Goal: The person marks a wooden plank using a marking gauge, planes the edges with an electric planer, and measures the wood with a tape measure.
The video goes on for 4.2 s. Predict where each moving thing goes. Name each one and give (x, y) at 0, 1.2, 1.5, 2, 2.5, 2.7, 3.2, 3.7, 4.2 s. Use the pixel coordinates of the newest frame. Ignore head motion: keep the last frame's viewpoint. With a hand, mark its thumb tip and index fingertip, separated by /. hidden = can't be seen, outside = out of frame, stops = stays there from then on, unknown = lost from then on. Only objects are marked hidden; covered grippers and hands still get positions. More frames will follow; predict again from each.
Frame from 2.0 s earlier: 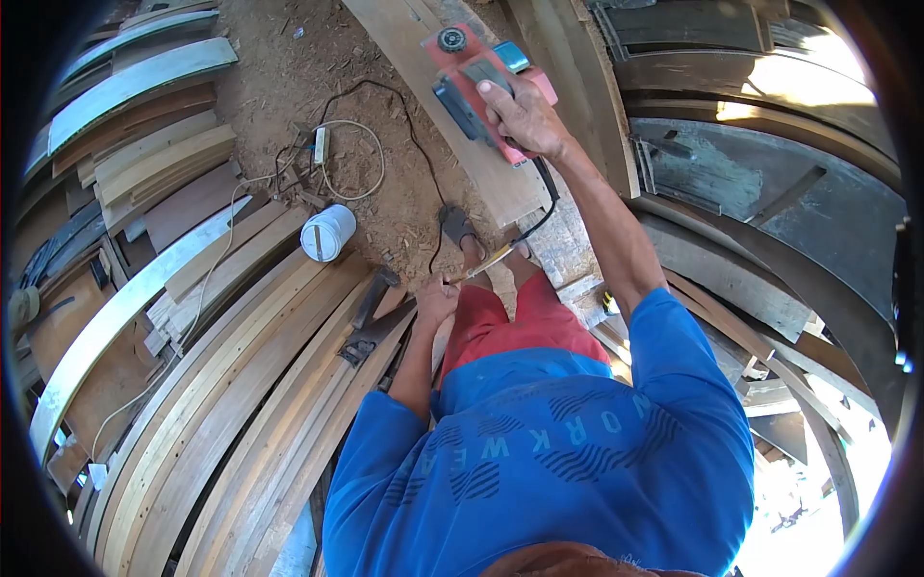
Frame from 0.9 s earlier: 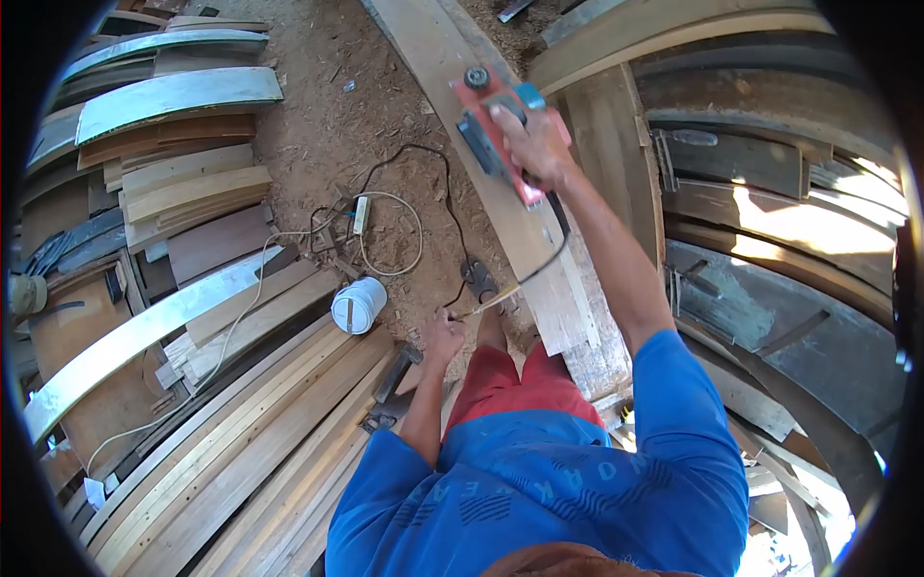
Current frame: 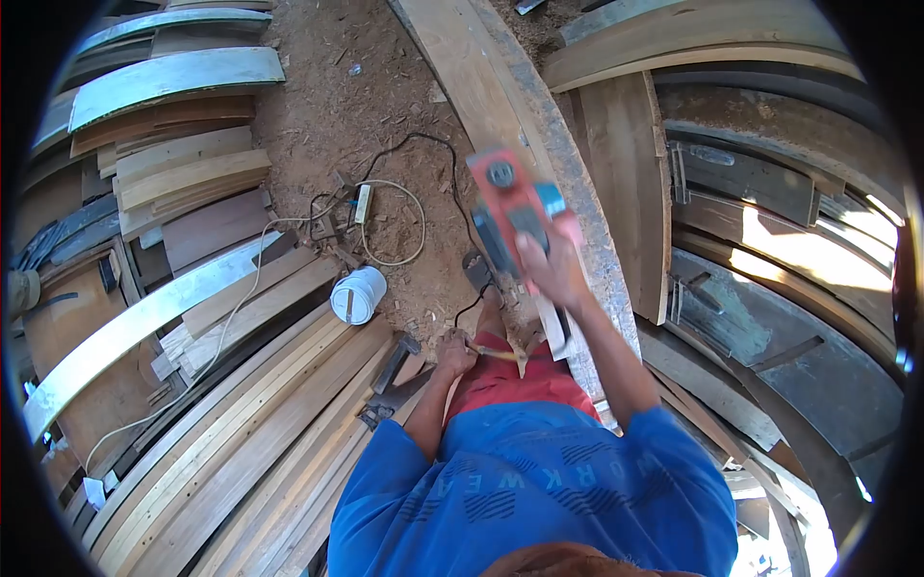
red electric planer: (520, 224) (517, 87) (498, 66) (640, 315) (620, 317) (602, 308) stops
long mortised wooden plank: (476, 101) (476, 101) (476, 101) (499, 111) (426, 142) (412, 154) (407, 120) (430, 126) (421, 153)
left hand: (471, 352)/(466, 342) (489, 312)/(481, 310) (502, 306)/(491, 292) (562, 312)/(545, 300) (488, 351)/(467, 339) (472, 360)/(449, 347) (481, 366)/(470, 325) (535, 362)/(508, 312) (528, 393)/(501, 341)
right hand: (522, 235)/(524, 224) (507, 67)/(520, 98) (487, 35)/(496, 64) (646, 339)/(636, 333) (625, 336)/(617, 337) (604, 329)/(607, 338) (608, 323)/(611, 329) (608, 324)/(609, 334) (602, 324)/(604, 335)

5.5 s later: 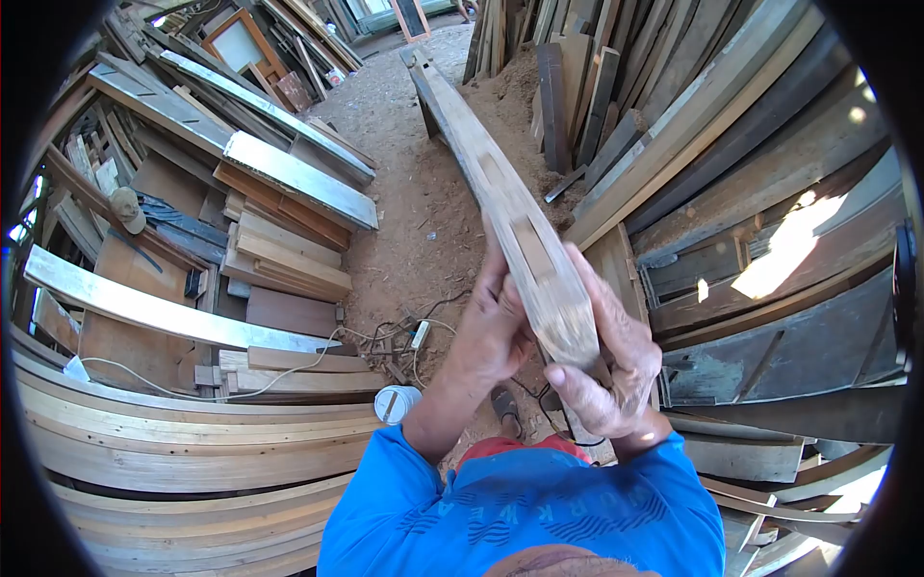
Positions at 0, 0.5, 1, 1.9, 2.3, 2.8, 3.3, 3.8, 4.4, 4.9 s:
long mortised wooden plank: (498, 188) (488, 146) (478, 157) (478, 161) (463, 181) (492, 253) (477, 259) (463, 277) (483, 237) (462, 135)
left hand: (517, 282)/(510, 227) (463, 236)/(466, 186) (460, 252)/(471, 189) (468, 265)/(470, 204) (382, 255)/(514, 214) (456, 371)/(548, 318) (525, 408)/(521, 408) (487, 411)/(485, 412) (494, 353)/(549, 351) (394, 237)/(484, 212)
right hand: (550, 373)/(573, 259) (511, 344)/(540, 221) (517, 351)/(534, 229) (523, 362)/(533, 246) (528, 364)/(519, 291) (601, 457)/(592, 428) (540, 420)/(547, 410) (493, 433)/(502, 423) (515, 398)/(539, 366) (409, 321)/(454, 213)

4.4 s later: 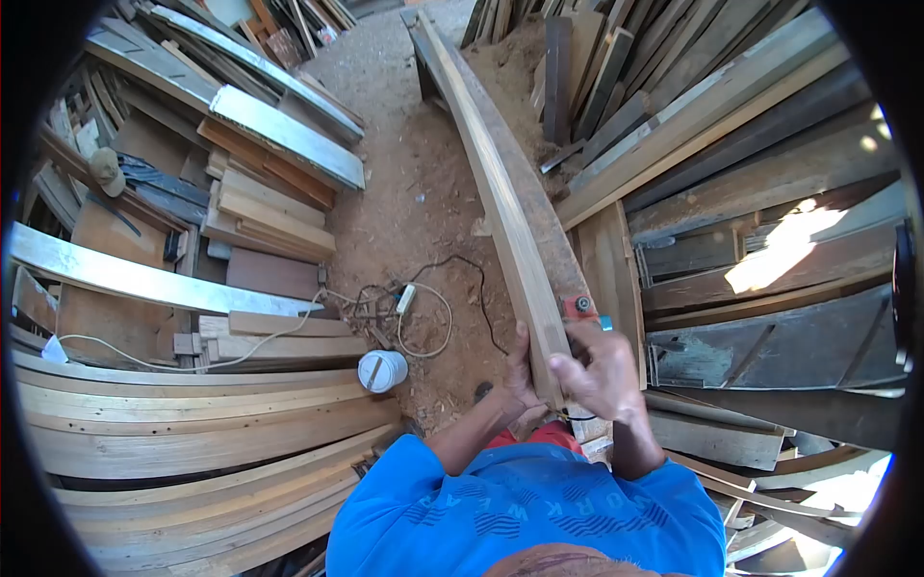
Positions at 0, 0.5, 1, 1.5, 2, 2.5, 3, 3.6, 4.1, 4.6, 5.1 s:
red electric planer: (585, 314) (585, 314) (585, 314) (585, 314) (585, 314) (585, 314) (586, 332) (594, 360) (561, 369) (532, 281) (560, 352)
long mortised wooden plank: (501, 202) (490, 94) (483, 99) (476, 109) (465, 163) (467, 214) (510, 256) (545, 273) (538, 272) (530, 235) (533, 259)
left hand: (514, 324)/(567, 324) (462, 191)/(561, 176) (434, 189)/(532, 172) unknown
right hand: (547, 373)/(565, 340) (495, 292)/(574, 173) (465, 293)/(526, 195) (459, 308)/(532, 193) (509, 409)/(508, 260) (510, 378)/(517, 368) (587, 347)/(590, 341) (603, 370)/(595, 382) (564, 384)/(565, 390) (532, 269)/(534, 279) (564, 367)/(565, 355)

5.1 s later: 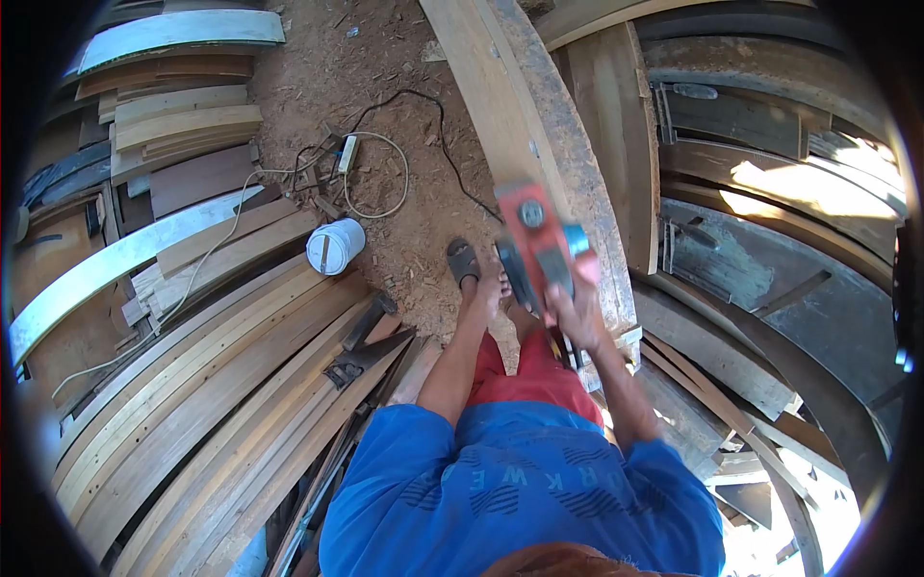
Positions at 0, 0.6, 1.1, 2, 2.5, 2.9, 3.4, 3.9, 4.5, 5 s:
red electric planer: (544, 255) (486, 126) (552, 232) (565, 210) (552, 166) (485, 16) (539, 180) (465, 60) (530, 101) outside
long mortised wooden plank: (494, 101) (461, 38) (461, 38) (496, 95) (484, 63) (462, 55) (463, 24) outside outside outside
left hand: (493, 258)/(509, 265) (482, 274)/(494, 279) (481, 244)/(503, 248) (491, 226)/(517, 226) (502, 235)/(510, 229) (510, 230)/(500, 231) (515, 273)/(514, 264) (505, 282)/(505, 277) (467, 163)/(470, 158) (477, 122)/(479, 134)
right hand: (550, 289)/(553, 258) (473, 112)/(485, 138) (562, 255)/(564, 230) (579, 231)/(581, 208) (557, 169)/(559, 172) outside/(481, 11) (545, 188)/(541, 195) (449, 38)/(459, 61) (531, 93)/(530, 97) outside

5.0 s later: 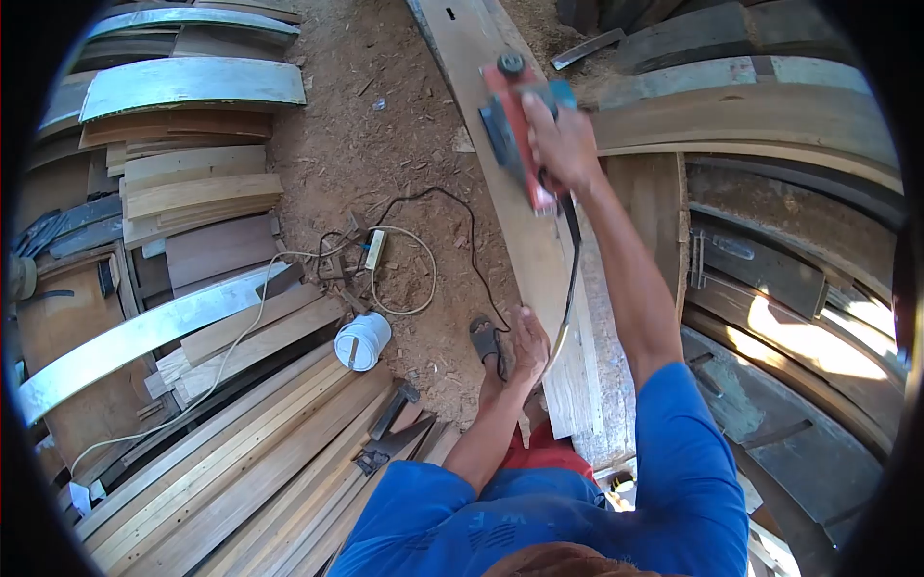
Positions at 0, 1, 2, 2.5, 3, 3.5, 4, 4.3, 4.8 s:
red electric planer: (527, 127) (581, 294) (646, 418) (622, 420) (626, 414) (609, 430) (611, 431) (609, 434) (626, 444)
long mortised wooden plank: (488, 137) (520, 176) (536, 255) (501, 329) outside outside outside outside (543, 510)
left hand: (527, 307)/(525, 306) (519, 350)/(539, 349) (533, 382)/(536, 371) (494, 407)/(528, 400) outside/(595, 548) unknown
right hand: (529, 110)/(532, 136) (582, 315)/(584, 295) (661, 433)/(642, 415) (624, 434)/(617, 434) (613, 429)/(612, 435) (612, 418)/(611, 428) (613, 422)/(610, 430) (610, 426)/(611, 432) (623, 452)/(626, 443)

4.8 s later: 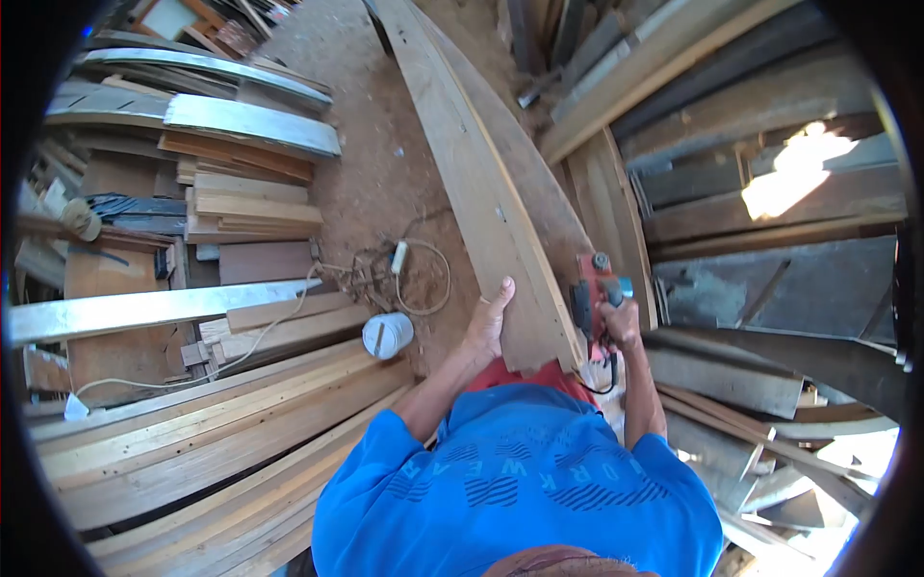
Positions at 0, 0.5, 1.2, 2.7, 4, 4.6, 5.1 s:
red electric planer: (601, 299) (606, 303) (574, 295) (511, 204) (579, 292) stops
long mortised wooden plank: (484, 188) (517, 209) (517, 209) (509, 212) (483, 222) (463, 164) (463, 164)
yellow and black tape measure: hidden hidden hidden hidden hidden (633, 401) (589, 261)
left hand: (507, 281)/(523, 277) (530, 284)/(531, 287) (518, 293)/(536, 293) (530, 301)/(544, 310) (506, 297)/(490, 288) (491, 308)/(483, 292) (529, 286)/(541, 290)
right hand: (600, 305)/(602, 301) (612, 305)/(607, 316) (578, 294)/(582, 281) (512, 183)/(512, 200) (597, 294)/(602, 287) (624, 410)/(649, 395) (597, 283)/(597, 249)

